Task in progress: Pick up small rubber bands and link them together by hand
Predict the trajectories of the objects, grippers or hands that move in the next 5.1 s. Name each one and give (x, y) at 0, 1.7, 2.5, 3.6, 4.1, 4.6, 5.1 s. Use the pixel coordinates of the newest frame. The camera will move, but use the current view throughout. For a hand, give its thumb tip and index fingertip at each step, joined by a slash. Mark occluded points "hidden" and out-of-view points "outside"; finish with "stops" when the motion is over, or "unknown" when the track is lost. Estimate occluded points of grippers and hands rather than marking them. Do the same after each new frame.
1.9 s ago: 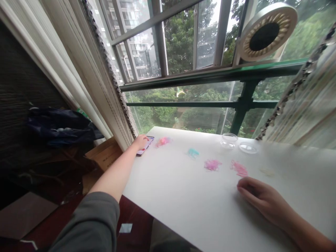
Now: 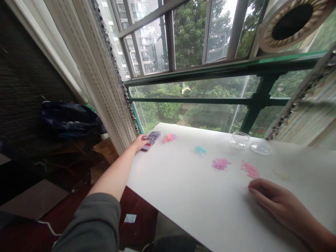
right hand: (249, 191)/(250, 193) (250, 191)/(250, 194) (249, 190)/(251, 195) (254, 186)/(256, 190) (256, 188)/(256, 187) stops

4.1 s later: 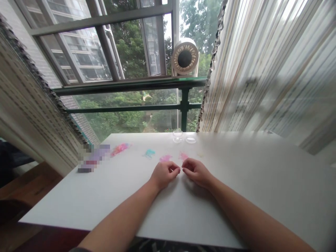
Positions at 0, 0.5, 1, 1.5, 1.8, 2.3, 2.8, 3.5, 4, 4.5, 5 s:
small pink rubber band: (181, 169) (182, 168) (182, 169) (180, 168) (174, 165) (164, 160) hidden hidden hidden hidden hidden
left hand: (179, 170)/(180, 171) (180, 170)/(180, 169) (179, 171)/(179, 168) (178, 170)/(179, 169) (172, 165)/(173, 165) (163, 159)/(163, 159) (181, 161)/(181, 159) (147, 151)/(146, 151) (127, 153)/(128, 153) (127, 162)/(122, 158) (128, 156)/(122, 153)
right hand: (184, 171)/(184, 170) (184, 171)/(184, 170) (184, 171)/(185, 171) (184, 170)/(185, 170) (185, 170)/(185, 168) (185, 173)/(187, 174) (187, 179)/(194, 181) (184, 173)/(181, 169) (184, 175)/(186, 177) (182, 178)/(191, 181) (182, 179)/(190, 181)

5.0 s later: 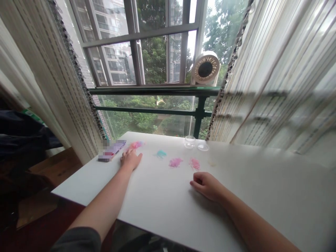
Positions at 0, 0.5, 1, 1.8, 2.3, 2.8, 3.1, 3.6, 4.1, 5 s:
small pale rubber band: hidden (144, 151) (184, 165) (186, 173) stops
left hand: (141, 153)/(135, 150) (143, 152)/(144, 150) (182, 166)/(184, 166) (184, 173)/(186, 173) (187, 176)/(187, 175) stops
right hand: (192, 183)/(200, 187) (192, 183)/(197, 186) (188, 182)/(186, 176) (188, 177)/(189, 178) (189, 176)/(189, 179) (189, 176)/(189, 179) (188, 176)/(189, 179) (188, 177)/(187, 175) (188, 176)/(189, 179) (187, 176)/(189, 180)

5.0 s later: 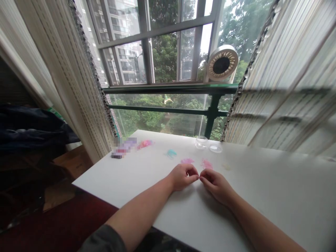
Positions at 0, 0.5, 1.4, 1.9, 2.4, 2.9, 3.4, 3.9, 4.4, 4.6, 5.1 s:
small pale rubber band: (199, 176) (200, 177) (198, 175) (200, 176) (199, 174) (200, 175) (183, 164) (183, 162) (180, 163) stops
left hand: (198, 177)/(198, 177) (199, 179)/(199, 178) (196, 174)/(196, 175) (197, 175)/(197, 176) (196, 173)/(196, 173) (197, 176)/(197, 176) (181, 163)/(182, 164) (181, 161)/(182, 161) (176, 157)/(179, 156) (166, 150)/(168, 149) (148, 155)/(146, 151)

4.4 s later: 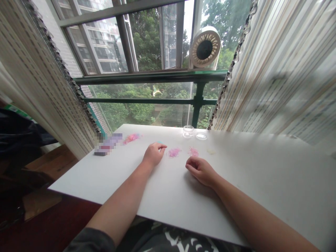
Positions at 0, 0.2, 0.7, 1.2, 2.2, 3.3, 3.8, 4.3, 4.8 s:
left hand: (164, 149)/(167, 147) (153, 142)/(156, 141) (136, 149)/(133, 145) (144, 144)/(139, 140) (135, 145)/(135, 141) (136, 143)/(136, 144) (133, 142)/(133, 142) (133, 143)/(133, 142) (137, 147)/(136, 148)

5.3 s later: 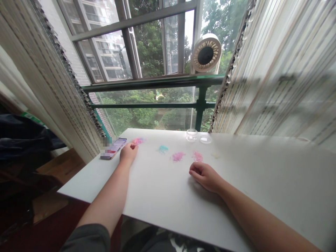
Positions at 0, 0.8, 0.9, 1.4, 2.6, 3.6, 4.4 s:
small pink rubber band: hidden (138, 146) (140, 145) (190, 162) (191, 166) (190, 167) (186, 163)
left hand: (137, 147)/(136, 148) (138, 144)/(137, 145) (140, 143)/(139, 144) (189, 163)/(188, 163) (189, 168)/(189, 165) (190, 168)/(189, 167) (186, 163)/(185, 164)
right hand: (191, 173)/(192, 176) (192, 173)/(193, 176) (191, 173)/(193, 176) (192, 169)/(192, 165) (194, 168)/(194, 169) (193, 170)/(194, 171) (193, 171)/(195, 171)

